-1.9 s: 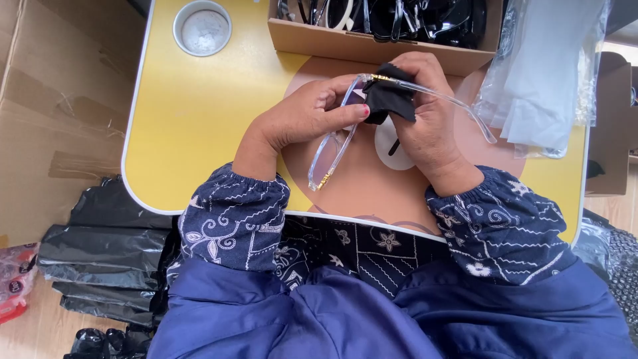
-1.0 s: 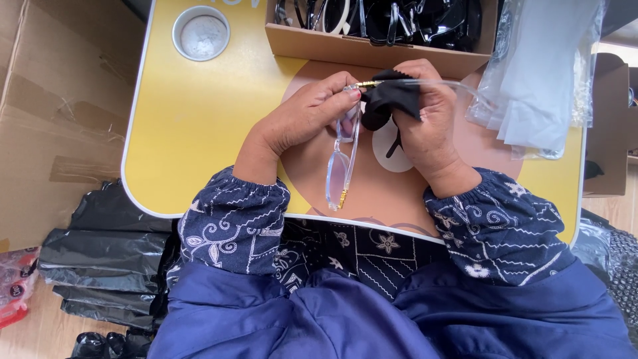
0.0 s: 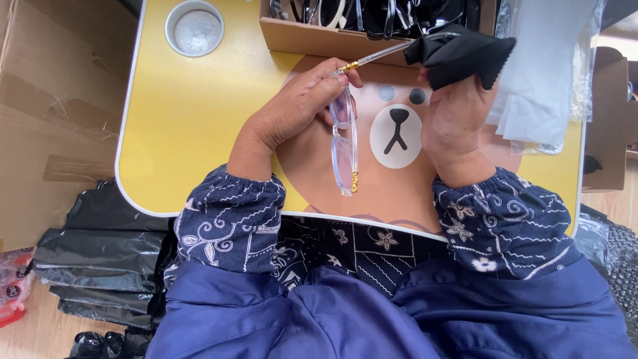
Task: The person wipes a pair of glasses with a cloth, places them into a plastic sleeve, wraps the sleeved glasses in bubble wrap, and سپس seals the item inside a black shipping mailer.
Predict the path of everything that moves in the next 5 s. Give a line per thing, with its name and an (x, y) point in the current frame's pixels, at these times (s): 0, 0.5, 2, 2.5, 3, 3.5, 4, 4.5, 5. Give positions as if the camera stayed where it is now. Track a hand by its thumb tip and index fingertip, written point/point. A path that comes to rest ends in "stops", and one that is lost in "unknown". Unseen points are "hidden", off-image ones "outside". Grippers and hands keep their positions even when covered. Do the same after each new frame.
clear-framed glasses: (343, 128) (338, 121) (304, 93) (344, 61) (339, 51) (328, 44) (314, 33) (330, 40) (323, 38)
black cleaning cloth: (459, 57) (386, 95) (347, 167) (366, 146) (376, 126) (384, 104) (396, 72) (364, 96) (419, 56)
left hand: (344, 79)/(357, 89) (343, 74)/(348, 56) (288, 27)/(295, 13) (326, 70)/(327, 4) (354, 87)/(346, 12) (346, 75)/(330, 5) (335, 63)/outside (346, 75)/(321, 5) (342, 75)/outside
right hand: (457, 54)/(451, 49) (381, 87)/(377, 83) (334, 160)/(332, 148) (356, 130)/(353, 124) (363, 121)/(369, 109) (381, 99)/(406, 66) (417, 65)/(427, 60) (364, 104)/(369, 91) (439, 49)/(431, 46)

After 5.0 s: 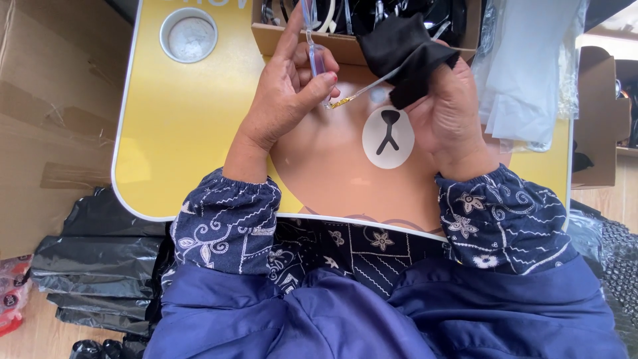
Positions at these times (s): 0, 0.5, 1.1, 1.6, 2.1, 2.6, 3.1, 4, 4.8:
clear-framed glasses: (312, 42) (313, 42) (317, 37) (334, 72) (334, 75) (349, 93) (354, 97) (364, 100) (366, 81)
black cleaning cloth: (406, 58) (410, 65) (346, 120) (406, 48) (366, 71) (385, 79) (386, 67) (414, 75) (415, 71)
left hand: (331, 77)/(303, 2) (333, 79)/(306, 3) (317, 65)/(319, 7) (320, 89)/(352, 50) (315, 96)/(356, 54) (337, 118)/(366, 73) (341, 125)/(367, 68) (353, 122)/(372, 69) (342, 75)/(369, 72)
right hand: (425, 50)/(417, 47) (431, 49)/(410, 45) (364, 127)/(348, 115) (428, 69)/(432, 53) (380, 76)/(373, 72) (392, 63)/(410, 69) (377, 73)/(387, 56) (406, 64)/(428, 51) (410, 57)/(422, 50)

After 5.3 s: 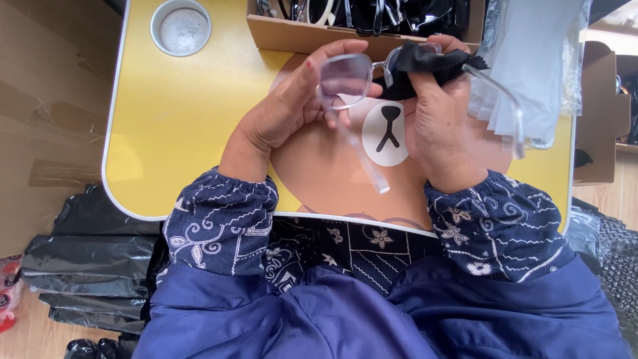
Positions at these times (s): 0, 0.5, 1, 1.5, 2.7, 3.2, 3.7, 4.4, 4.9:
clear-framed glasses: (377, 68) (380, 70) (374, 53) (356, 32) (371, 42) (363, 35) (359, 31) (377, 39) (379, 46)
black cleaning cloth: (427, 68) (427, 66) (434, 63) (428, 91) (348, 85) (356, 78) (361, 85) (394, 76) (392, 73)
left hand: (317, 63)/(364, 50) (352, 114)/(363, 56) (338, 94)/(354, 42) (340, 82)/(334, 17) (349, 104)/(358, 38) (344, 100)/(348, 28) (357, 99)/(351, 30) (371, 112)/(372, 46) (359, 88)/(372, 55)
right hand: (416, 50)/(432, 45) (408, 55)/(436, 41) (430, 53)/(434, 36) (418, 87)/(407, 71) (361, 113)/(343, 81) (368, 108)/(346, 76) (366, 89)/(378, 65) (378, 76)/(394, 60) (382, 74)/(383, 49)

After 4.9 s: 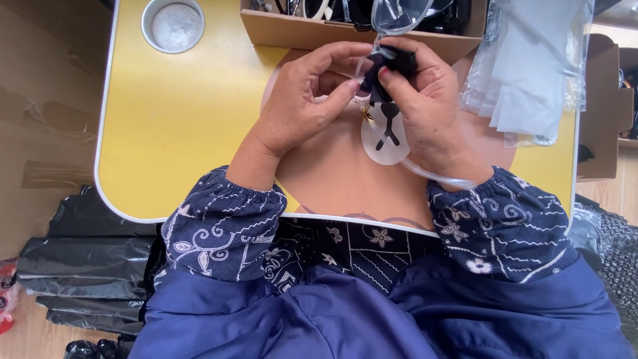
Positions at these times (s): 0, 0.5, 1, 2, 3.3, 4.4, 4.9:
clear-framed glasses: (378, 42) (384, 51) (377, 43) (360, 34) (383, 59) (374, 54) (368, 64)
black cleaning cloth: (391, 70) (394, 79) (396, 76) (393, 82) (391, 90) (375, 80) (379, 84)
left hand: (357, 85)/(370, 51) (362, 90)/(375, 64) (355, 81)/(367, 53) (339, 60)/(343, 31) (354, 83)/(370, 64) (349, 84)/(358, 61) (358, 85)/(369, 49)
right hand: (380, 71)/(382, 44) (376, 69)/(389, 73) (383, 76)/(375, 49) (399, 60)/(380, 42) (385, 67)/(392, 68) (380, 71)/(379, 70) (386, 85)/(372, 68)

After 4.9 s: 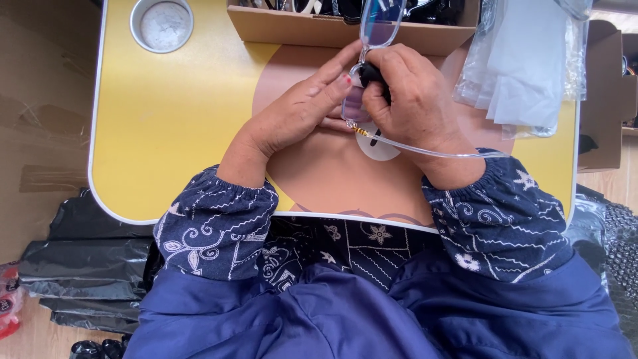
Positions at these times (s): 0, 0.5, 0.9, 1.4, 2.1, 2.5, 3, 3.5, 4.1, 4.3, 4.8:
clear-framed glasses: (362, 58) (352, 60) (349, 64) (348, 65) (352, 70) (349, 66) (341, 63) (341, 68) (336, 55) (333, 50) (324, 45)
black cleaning cloth: (373, 78) (386, 81) (383, 64) (376, 71) (379, 78) (383, 78) (370, 38) (364, 40) (376, 48) (382, 56) (329, 74)
left hand: (351, 80)/(363, 42) (343, 66)/(363, 31) (342, 70)/(366, 38) (330, 55)/(371, 44) (343, 70)/(376, 46) (339, 63)/(372, 46) (333, 56)/(357, 22) (335, 56)/(361, 35) (329, 49)/(352, 12) (324, 45)/(350, 7) (315, 39)/(357, 19)
right hand: (381, 79)/(366, 62) (388, 86)/(366, 66) (381, 55)/(383, 40) (365, 59)/(373, 52) (368, 66)/(372, 58) (374, 70)/(380, 57) (375, 64)/(369, 36) (368, 88)/(355, 39) (376, 60)/(372, 47) (393, 59)/(379, 58) (326, 94)/(326, 69)

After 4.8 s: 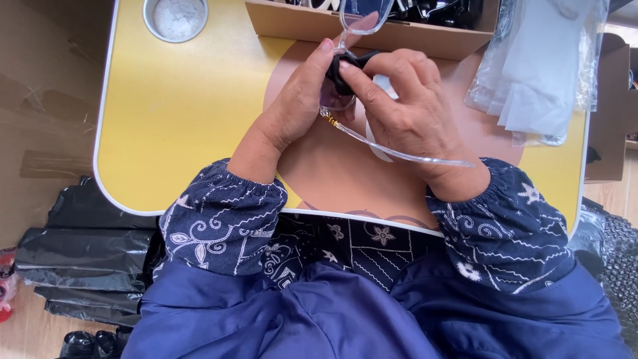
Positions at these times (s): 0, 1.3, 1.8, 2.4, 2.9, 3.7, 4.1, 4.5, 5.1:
clear-framed glasses: (343, 42) (330, 32) (341, 40) (336, 37) (352, 55) stops
black cleaning cloth: (347, 72) (346, 89) (339, 92) (352, 93) (392, 40) (384, 45) (384, 43) (394, 38) (384, 48)
left hand: (335, 35)/(377, 18) (309, 27)/(350, 63) (326, 35)/(373, 28) (322, 32)/(370, 21) (343, 45)/(374, 28) (345, 51)/(380, 42) (343, 50)/(378, 37) (345, 43)/(380, 27) (343, 50)/(376, 36)
right hand: (342, 92)/(345, 66) (340, 108)/(331, 95) (332, 103)/(328, 100) (375, 88)/(357, 81) (381, 78)/(380, 39) (387, 81)/(375, 47) (382, 88)/(378, 44) (388, 80)/(395, 33) (383, 73)/(380, 52)

